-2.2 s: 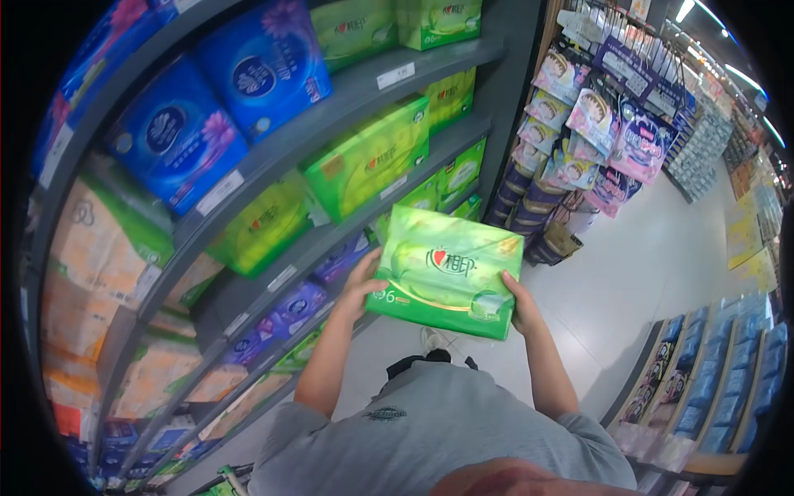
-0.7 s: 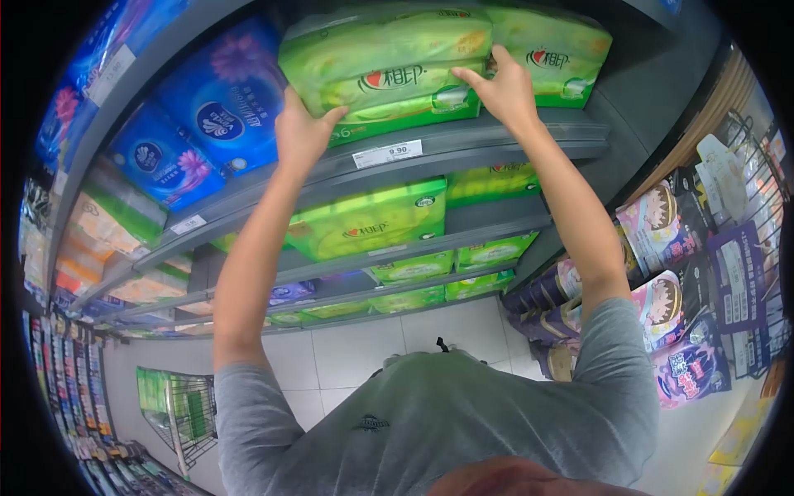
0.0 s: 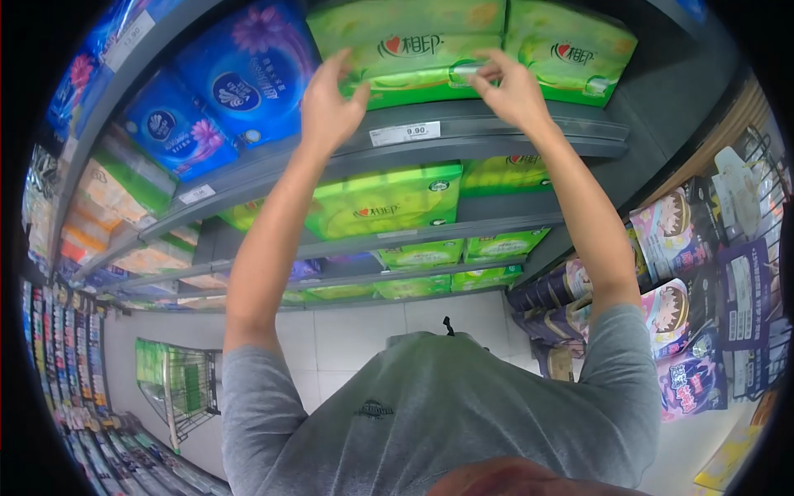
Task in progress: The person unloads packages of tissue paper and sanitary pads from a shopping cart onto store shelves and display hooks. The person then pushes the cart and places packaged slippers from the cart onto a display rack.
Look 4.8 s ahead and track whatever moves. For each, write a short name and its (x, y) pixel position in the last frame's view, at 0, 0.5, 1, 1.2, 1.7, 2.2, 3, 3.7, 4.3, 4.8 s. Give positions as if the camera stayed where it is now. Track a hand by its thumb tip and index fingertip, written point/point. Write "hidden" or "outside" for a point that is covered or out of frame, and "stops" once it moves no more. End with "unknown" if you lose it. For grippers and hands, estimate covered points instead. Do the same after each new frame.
green tissue pack: (155, 366) (155, 366) (155, 366) (155, 366) (155, 366) (155, 366) (155, 366) (158, 378) (150, 378) (118, 387)
left hand: (364, 82)/(346, 46) (347, 230)/(347, 222) outside outside (288, 486)/(291, 484) (265, 494)/(270, 494) (150, 416)/(150, 416) (168, 389)/(174, 395) (157, 388)/(166, 393) (137, 400)/(141, 400)
right hand: (471, 79)/(477, 54) (389, 218)/(386, 211) (452, 385)/(458, 385) (380, 380)/(385, 375) (256, 417)/(261, 416) (254, 357)/(256, 358) (148, 374)/(151, 374) (169, 364)/(179, 364) (163, 364)/(172, 367) (129, 381)/(133, 382)

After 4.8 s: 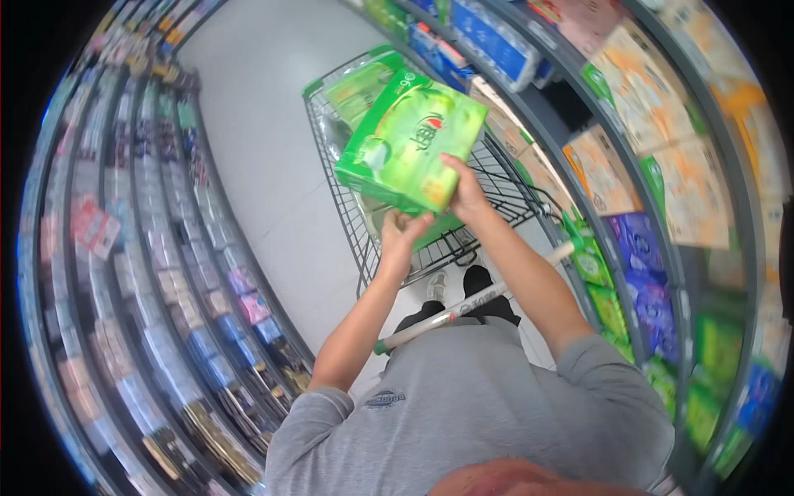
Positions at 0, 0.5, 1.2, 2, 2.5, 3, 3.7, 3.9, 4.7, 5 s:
green tissue pack: (412, 143) (588, 293) (640, 464) (666, 473) hidden hidden hidden hidden hidden hidden
left hand: (424, 217)/(409, 203) (570, 138)/(580, 152) (655, 423)/(653, 422) (679, 453)/(673, 450) unknown
right hand: (446, 155)/(433, 153) (632, 320)/(606, 297) outside/(635, 486) outside unknown

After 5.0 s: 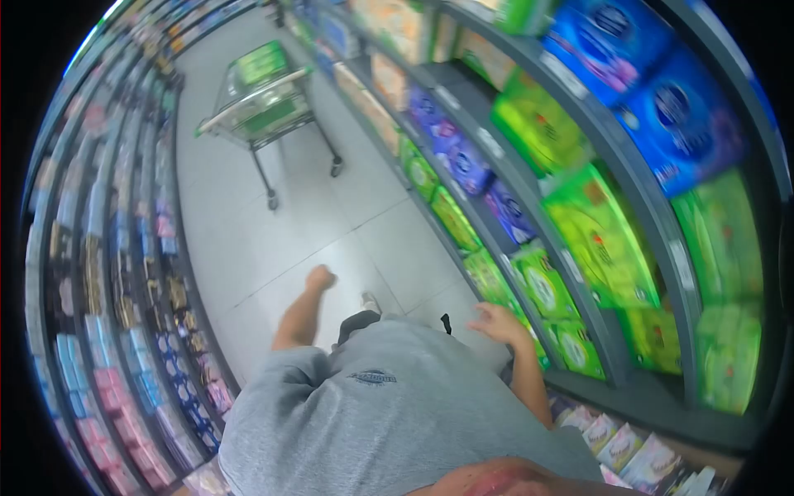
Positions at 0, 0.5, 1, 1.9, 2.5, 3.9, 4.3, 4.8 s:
tall green tissue pack: (261, 64) (261, 64) (261, 64) (261, 64) (261, 64) (261, 64) (282, 52) (279, 40)
wire shopping cart with green trim: (263, 99) (263, 99) (263, 99) (263, 87) (283, 84) (310, 61) stops
left hand: (332, 277)/(327, 276) (278, 361)/(283, 364) (246, 314)/(249, 317) (207, 215)/(209, 219) (180, 173)/(183, 177) (243, 43)/(243, 44) (261, 39)/(264, 40) (262, 29)/(266, 31)
right hand: (471, 325)/(478, 307) (322, 225)/(326, 222) (355, 223)/(362, 227) (287, 70)/(290, 75) (310, 64)/(314, 71) (261, 63)/(264, 68) (275, 54)/(278, 62) (269, 34)/(270, 44)

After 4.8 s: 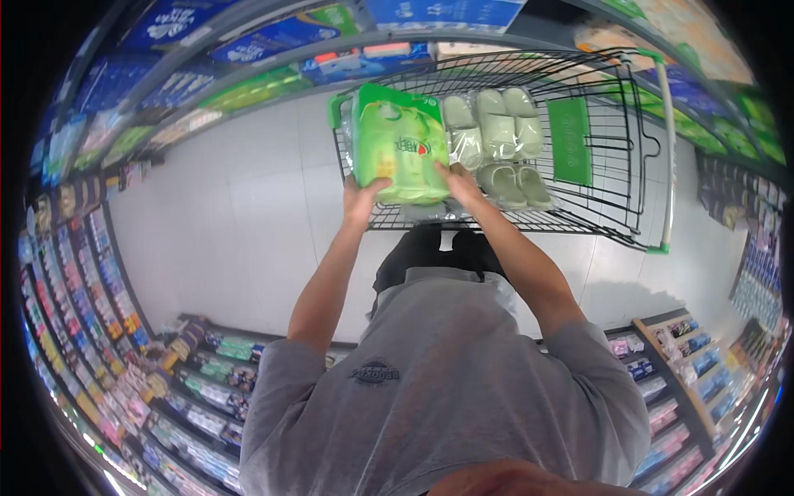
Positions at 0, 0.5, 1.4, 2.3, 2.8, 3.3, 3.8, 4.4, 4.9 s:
tall green tissue pack: (399, 144) (635, 173) (725, 319) (777, 263) (783, 241) hidden hidden hidden hidden
left hand: (386, 181)/(370, 170) (612, 218)/(613, 159) (750, 307)/(756, 290) (782, 262)/(780, 253) unknown
right hand: (436, 163)/(445, 172) (636, 243)/(685, 214) (731, 343)/(738, 333) (781, 290)/(778, 275) unknown

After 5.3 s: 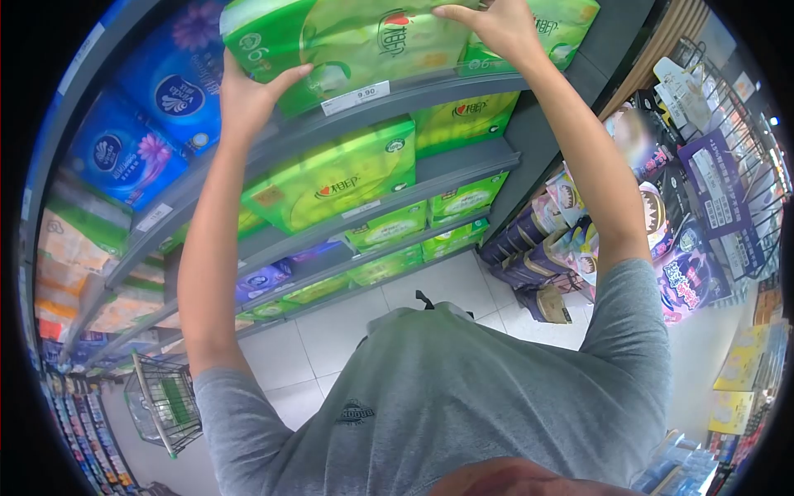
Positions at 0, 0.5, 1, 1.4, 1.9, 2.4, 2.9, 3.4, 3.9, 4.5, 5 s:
tall green tissue pack: (354, 43) (349, 40) (360, 36) (379, 28) (367, 82) stops
wire shopping cart with green trim: (165, 402) (165, 402) (165, 402) (165, 402) (165, 402) (165, 402) (165, 402) (165, 402) (165, 402) (174, 424) (192, 450)
left hand: (305, 65)/(263, 40) (309, 83)/(276, 59) (295, 24)/outside (344, 24)/outside (372, 187)/(373, 165) outside outside outside outside outside outside
right hand: (440, 6)/outside (432, 2)/outside outside (455, 15)/outside (385, 186)/(382, 165) (477, 389)/(482, 391) (307, 445)/(311, 442) (325, 435)/(329, 430) (189, 460)/(174, 456) (191, 485)/(189, 481) outside

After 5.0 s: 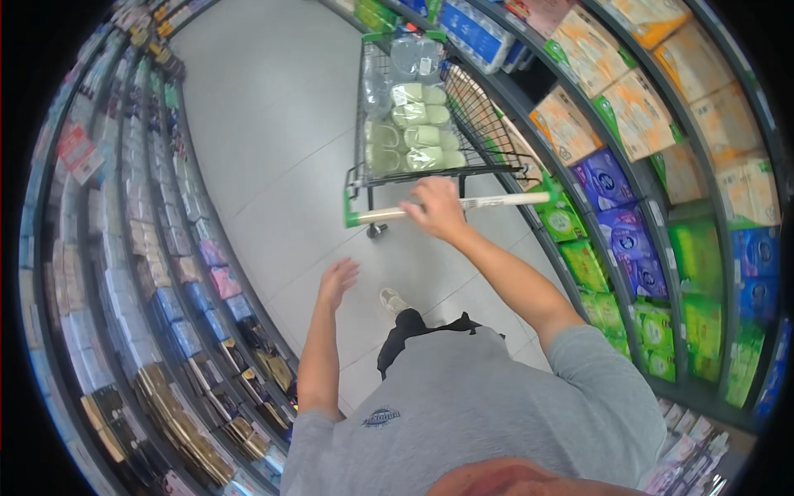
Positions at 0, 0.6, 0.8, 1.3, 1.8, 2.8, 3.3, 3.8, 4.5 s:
wire shopping cart with green trim: (424, 124) (486, 189) (516, 231) (531, 279) (526, 351) (561, 436) (568, 451) (581, 446) (584, 434)
left hand: (349, 263)/(351, 259) (453, 281)/(452, 285) (484, 326)/(480, 325) (450, 378)/(447, 376) (432, 434)/(421, 432) (526, 484)/(512, 483) (524, 476)/(522, 470) (549, 475)/(547, 473) (575, 447)/(569, 450)
right hand: (404, 210)/(413, 198) (519, 311)/(520, 303) (523, 363)/(527, 348) (552, 379)/(551, 376) (538, 469)/(534, 471) (563, 491)/(561, 489) (587, 480)/(580, 477) (583, 480)/(578, 482) (582, 465)/(581, 463)

